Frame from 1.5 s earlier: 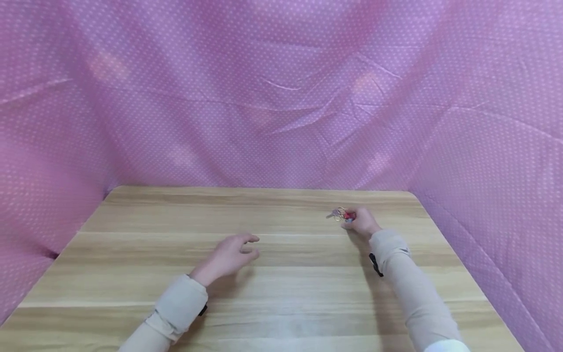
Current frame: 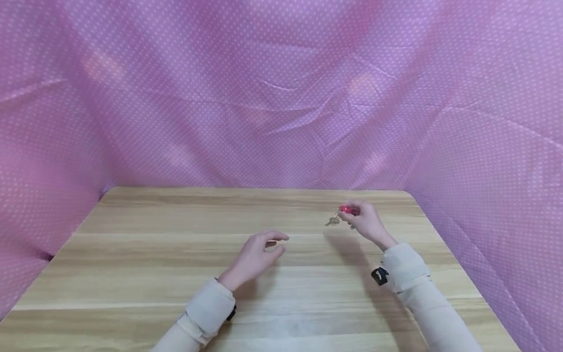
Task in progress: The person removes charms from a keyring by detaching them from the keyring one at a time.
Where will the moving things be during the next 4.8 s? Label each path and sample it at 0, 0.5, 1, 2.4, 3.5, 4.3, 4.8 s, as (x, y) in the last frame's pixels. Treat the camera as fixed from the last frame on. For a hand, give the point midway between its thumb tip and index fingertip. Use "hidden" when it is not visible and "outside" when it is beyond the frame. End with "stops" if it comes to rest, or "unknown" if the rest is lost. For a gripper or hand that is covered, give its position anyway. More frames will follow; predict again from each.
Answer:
gold keyring with key and blue charm: (335, 221) (315, 231) (304, 241) (291, 224) (291, 226) (289, 230) (285, 232)
red charm: (347, 209) (327, 218) (310, 226) (311, 224) (307, 226) (311, 227) hidden
left hand: (283, 243) (290, 235) (301, 238) (289, 227) (283, 217) stops
right hand: (334, 210) (314, 222) (299, 229) (291, 223) stops

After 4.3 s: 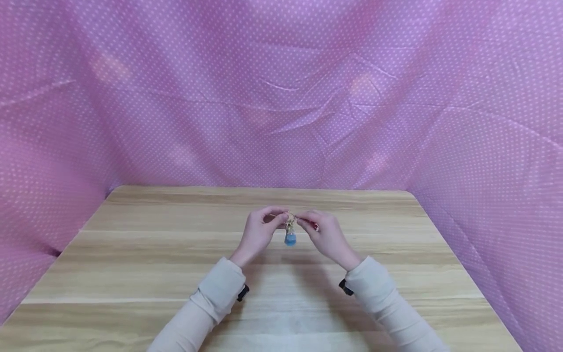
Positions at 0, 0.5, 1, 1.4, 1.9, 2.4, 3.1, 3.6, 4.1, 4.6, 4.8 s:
gold keyring with key and blue charm: (290, 228) (287, 230) (290, 233) (292, 239) stops
left hand: (284, 214) (285, 216) (289, 218) (294, 224) (292, 226) (293, 228) (289, 225) (295, 229) (296, 224) (293, 226) (289, 225)

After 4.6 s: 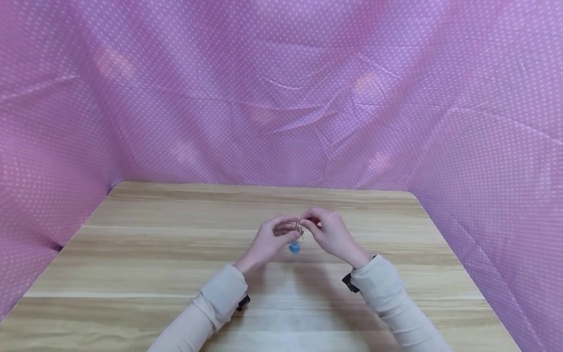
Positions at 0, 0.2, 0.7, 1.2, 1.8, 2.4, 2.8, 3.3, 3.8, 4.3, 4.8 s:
red charm: hidden hidden (317, 225) (317, 224) (314, 226) (308, 237) (309, 240) (309, 243) (307, 245) (307, 248) hidden
right hand: (296, 221) (298, 222) (298, 225) (296, 224) (294, 226) (293, 222) (294, 224) (296, 228) (293, 229) stops

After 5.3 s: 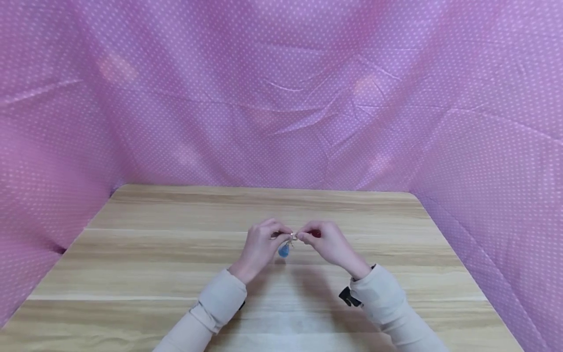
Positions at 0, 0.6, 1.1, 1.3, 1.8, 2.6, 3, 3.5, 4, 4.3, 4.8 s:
left hand: (288, 234) (283, 226) (284, 222) (285, 224) (287, 225) (286, 223) (283, 222) (283, 221) (286, 225) (291, 230) (289, 232)

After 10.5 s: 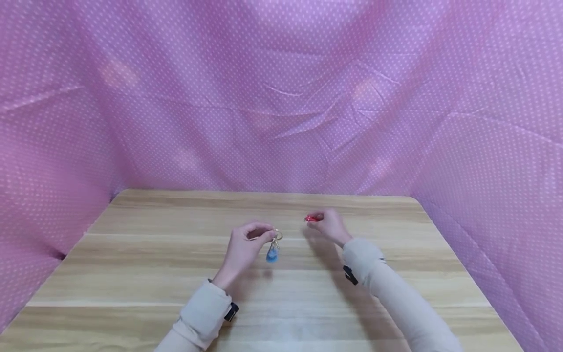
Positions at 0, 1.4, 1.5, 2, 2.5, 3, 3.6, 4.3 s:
gold keyring with key and blue charm: (274, 243) (275, 245) (275, 244) (278, 245) (281, 243) (283, 246) (288, 245) (290, 242)
right hand: (303, 221) (310, 218) (311, 216) (308, 213) (284, 239) (279, 244) (283, 243) (289, 237)

